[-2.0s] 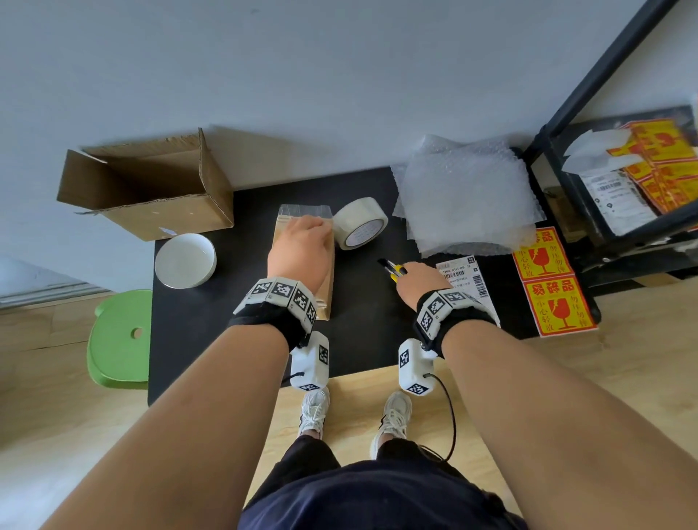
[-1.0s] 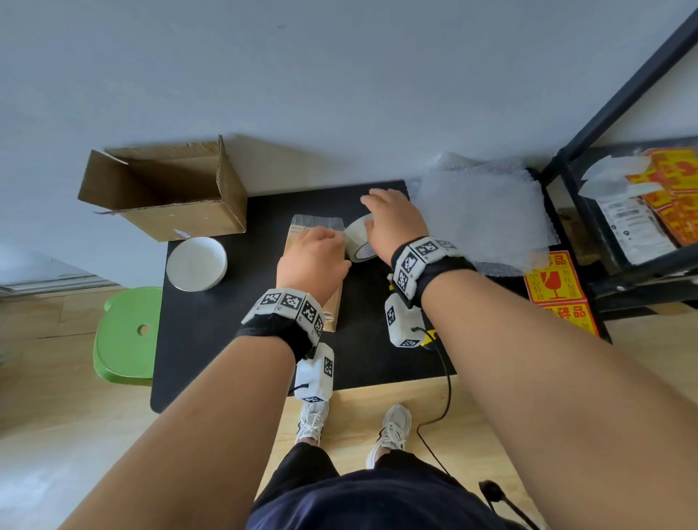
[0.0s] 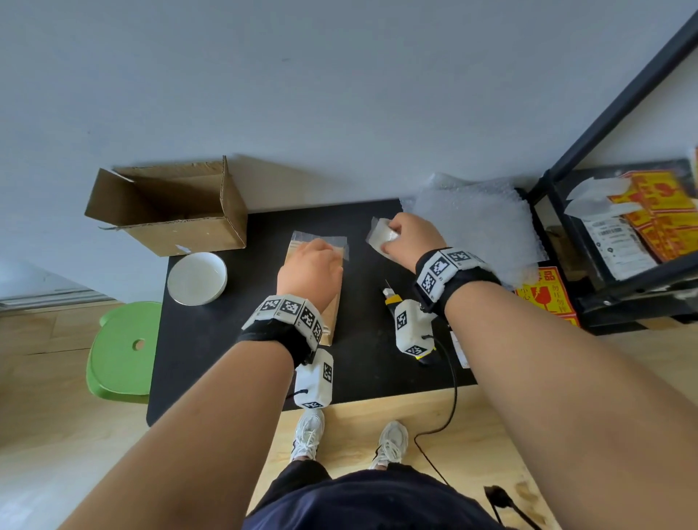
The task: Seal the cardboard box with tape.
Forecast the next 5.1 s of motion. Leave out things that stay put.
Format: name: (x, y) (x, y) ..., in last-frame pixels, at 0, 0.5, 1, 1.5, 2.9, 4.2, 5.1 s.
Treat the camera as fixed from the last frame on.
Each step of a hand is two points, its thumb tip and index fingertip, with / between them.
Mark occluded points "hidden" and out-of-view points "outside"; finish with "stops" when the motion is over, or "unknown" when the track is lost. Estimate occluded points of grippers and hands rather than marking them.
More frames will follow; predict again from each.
small closed cardboard box: (314, 291) (303, 281) (303, 281) (303, 281) (303, 281) (308, 293) (313, 296)
roll of clear tape: (385, 238) (394, 254) (397, 262) (397, 268) (405, 292) hidden hidden
left hand: (337, 260)/(341, 257) (366, 231)/(372, 218) (374, 242)/(373, 226) (375, 250)/(373, 238) (380, 265)/(382, 263) (288, 257)/(283, 243) (292, 267)/(294, 258)
right hand: (386, 243)/(389, 233) (395, 252)/(392, 238) (401, 262)/(396, 245) (403, 270)/(397, 253) (405, 293)/(406, 279) (349, 250)/(345, 262) (347, 261)/(347, 256)

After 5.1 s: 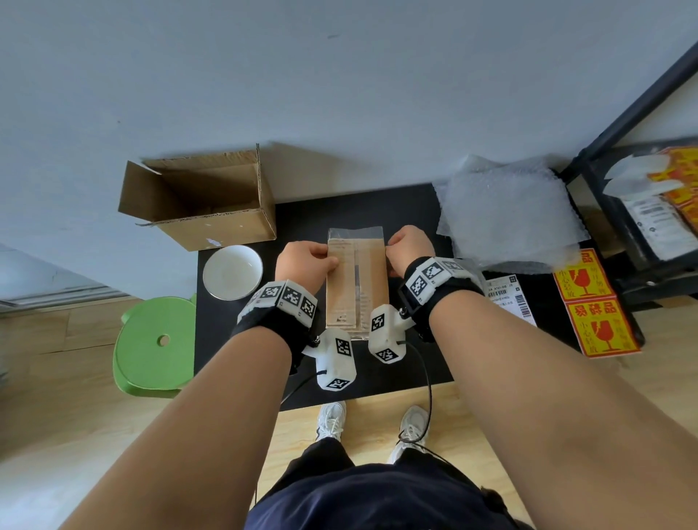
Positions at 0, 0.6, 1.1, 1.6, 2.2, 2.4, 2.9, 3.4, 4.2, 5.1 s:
small closed cardboard box: (357, 286) (358, 287) (358, 287) (358, 288) (360, 287) (359, 287) (363, 286) (368, 257) (368, 256) (379, 261)
roll of clear tape: hidden (464, 270) (464, 270) (464, 270) (464, 270) (464, 270) (464, 270) (464, 270) (448, 289) (455, 260)
left hand: (335, 257)/(335, 248) (335, 257)/(338, 240) (336, 256)/(329, 236) (335, 248)/(341, 232) (346, 251)/(342, 243) (352, 244)/(349, 244) (349, 241)/(346, 245) (325, 249)/(315, 273) (395, 266)/(378, 229) (419, 239)/(418, 229)
right hand: (388, 249)/(387, 244) (378, 247)/(377, 235) (381, 247)/(384, 226) (382, 247)/(362, 237) (382, 247)/(370, 240) (375, 244)/(366, 239) (369, 239)/(371, 233) (396, 255)/(409, 246) (460, 273)/(449, 269) (471, 260)/(469, 271)

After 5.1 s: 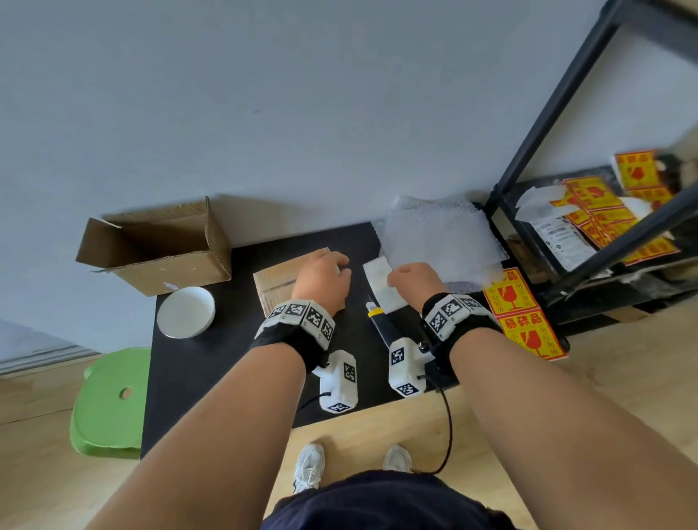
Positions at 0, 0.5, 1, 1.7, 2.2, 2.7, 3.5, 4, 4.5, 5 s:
roll of clear tape: (385, 284) (381, 264) (382, 256) (379, 247) (378, 245) (379, 249) (379, 249) (376, 251) (382, 250) (384, 247)
left hand: (344, 267)/(345, 259) (382, 254)/(377, 274) (379, 243)/(377, 262) (380, 237)/(377, 247) (377, 237)/(376, 242) (375, 234)/(375, 244) (373, 246)/(377, 246) (368, 240)/(370, 248) (374, 245)/(379, 242) (381, 239)/(384, 238)
right hand: (393, 282)/(394, 292) (394, 253)/(389, 256) (395, 253)/(388, 253) (395, 242)/(387, 243) (393, 236)/(384, 240) (391, 244)/(385, 245) (391, 240)/(382, 240) (391, 250)/(382, 250) (396, 250)/(387, 247) (398, 244)/(389, 244)

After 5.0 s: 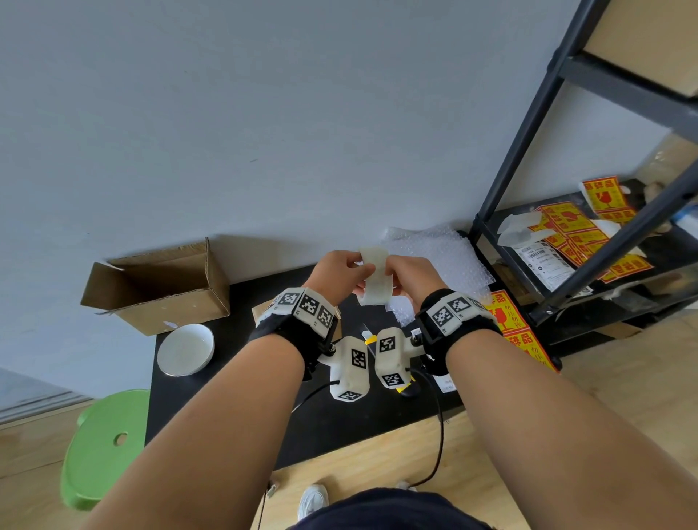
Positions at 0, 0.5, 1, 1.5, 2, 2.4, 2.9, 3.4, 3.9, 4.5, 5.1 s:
roll of clear tape: (375, 276) (375, 275) (372, 272) (378, 271) (377, 274) (379, 276) (383, 273) (373, 276) (383, 287) (402, 297) (418, 305)
left hand: (372, 269)/(375, 268) (374, 273)/(379, 263) (368, 265)/(369, 263) (372, 264)/(371, 268) (369, 257)/(369, 267) (376, 269)/(374, 271) (379, 272)/(375, 273) (362, 260)/(361, 272) (368, 266)/(373, 260) (372, 268)/(375, 271) (387, 279)/(388, 281)
right hand: (388, 273)/(380, 274) (388, 275)/(379, 272) (383, 278)/(372, 268) (389, 266)/(379, 266) (390, 274)/(376, 270) (389, 269)/(378, 270) (397, 280)/(382, 267) (390, 289)/(373, 274) (386, 290)/(375, 276) (396, 281)/(395, 282) (406, 280)/(402, 276)

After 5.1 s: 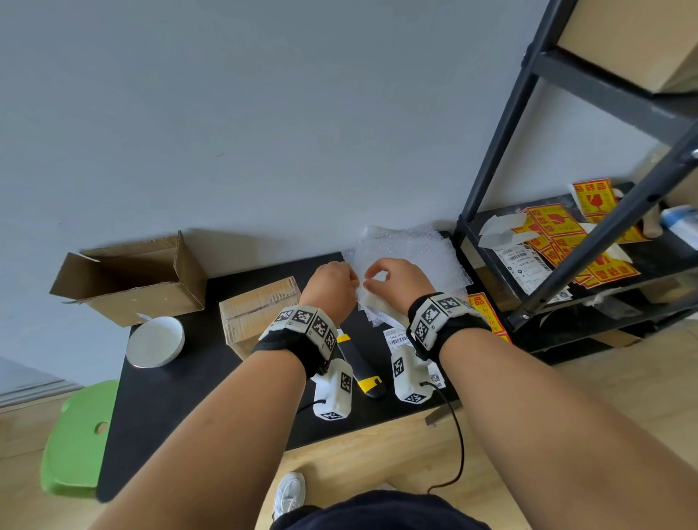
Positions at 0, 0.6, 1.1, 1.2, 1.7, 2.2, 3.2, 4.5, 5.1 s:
small closed cardboard box: (262, 314) (272, 314) (276, 326) stops
roll of clear tape: (381, 305) (349, 315) (324, 316) (321, 316) (313, 294) (334, 319) (318, 309) stops
left hand: (350, 277)/(352, 279) (291, 328)/(289, 279) (294, 293)/(290, 280) (301, 288)/(298, 289) (284, 270)/(282, 279) (275, 270)/(274, 279) (252, 271)/(251, 280) (269, 276)/(267, 284) (268, 281)/(268, 295)
right hand: (369, 279)/(366, 274) (340, 282)/(341, 291) (316, 281)/(316, 289) (311, 280)/(314, 287) (310, 274)/(324, 282) (309, 291)/(334, 302) (299, 288)/(321, 296) (318, 296)/(327, 301) (312, 297)/(320, 307)

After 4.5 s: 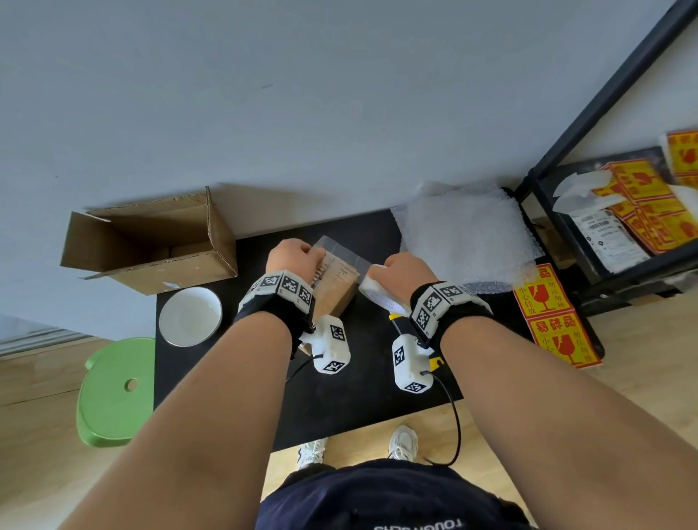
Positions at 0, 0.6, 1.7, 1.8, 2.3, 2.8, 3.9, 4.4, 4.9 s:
small closed cardboard box: (322, 294) (324, 296) (334, 308) stops
roll of clear tape: (384, 292) (376, 281) (383, 261) stops
yellow and black utility knife: (414, 340) (414, 340) (414, 340) (414, 340) (410, 336) (426, 293) (391, 282) (416, 285) (415, 325)
left hand: (321, 245)/(316, 254) (318, 251)/(318, 267) (341, 289)/(357, 267) (342, 288)/(357, 266) (339, 290)/(354, 258) (339, 291)/(355, 260) (339, 295)/(354, 258) (340, 287)/(356, 259) (365, 285)/(356, 268)
right hand: (381, 272)/(395, 281) (368, 270)/(378, 282) (414, 274)/(410, 262) (413, 295)/(414, 283) (404, 339)/(409, 310) (414, 284)/(418, 280) (382, 287)/(385, 247) (406, 284)/(407, 271) (407, 322)/(414, 303)

